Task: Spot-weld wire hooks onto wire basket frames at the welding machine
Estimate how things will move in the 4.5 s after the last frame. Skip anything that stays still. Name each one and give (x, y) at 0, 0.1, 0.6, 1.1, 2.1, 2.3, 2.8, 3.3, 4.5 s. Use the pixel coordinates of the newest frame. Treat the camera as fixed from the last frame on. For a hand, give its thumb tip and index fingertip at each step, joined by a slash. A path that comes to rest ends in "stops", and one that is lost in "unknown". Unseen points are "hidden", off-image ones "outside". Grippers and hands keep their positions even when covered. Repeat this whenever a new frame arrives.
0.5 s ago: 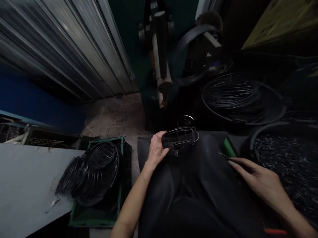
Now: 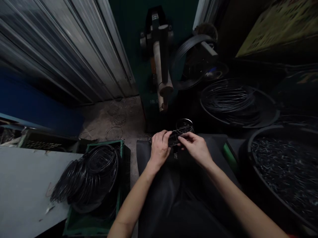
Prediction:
oval wire basket frame: (176, 136) (175, 136) (173, 132) (170, 123) (169, 114) (169, 113) (169, 114) (169, 114) (164, 115)
small wire hook: (178, 136) (177, 136) (173, 129) (168, 124) (167, 115) (167, 115) hidden hidden hidden
left hand: (166, 146)/(172, 132) (165, 144)/(170, 131) (162, 140)/(168, 128) (157, 132)/(162, 120) (157, 122)/(160, 112) (158, 121)/(160, 112) (159, 122)/(161, 112) (159, 121)/(161, 111) (157, 123)/(147, 110)
right hand: (178, 137)/(180, 139) (179, 138)/(180, 139) (173, 131)/(174, 132) (169, 128)/(169, 127) (168, 119)/(167, 119) (168, 119)/(167, 118) (169, 121)/(172, 115) (167, 119)/(168, 120) (188, 126)/(189, 118)

